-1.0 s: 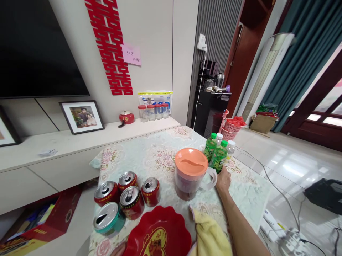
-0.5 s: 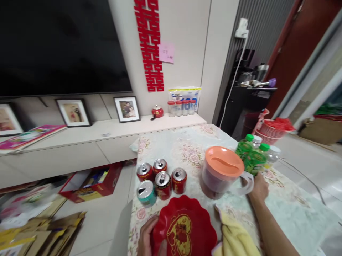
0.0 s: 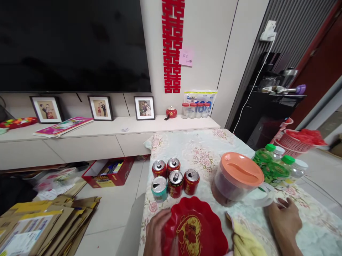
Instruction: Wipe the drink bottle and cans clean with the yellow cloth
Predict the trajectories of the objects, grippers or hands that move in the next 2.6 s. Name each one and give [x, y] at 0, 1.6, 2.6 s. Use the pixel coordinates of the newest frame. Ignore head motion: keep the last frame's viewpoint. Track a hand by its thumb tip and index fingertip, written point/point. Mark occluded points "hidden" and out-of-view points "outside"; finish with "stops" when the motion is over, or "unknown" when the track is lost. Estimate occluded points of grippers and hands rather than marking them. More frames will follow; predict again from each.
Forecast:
red drink can: [191, 181] [197, 228] [197, 227]
yellow cloth: [246, 242] [246, 242] [257, 241]
left hand: [170, 225]/[171, 209] [197, 239]/[201, 209] [200, 243]/[195, 206]

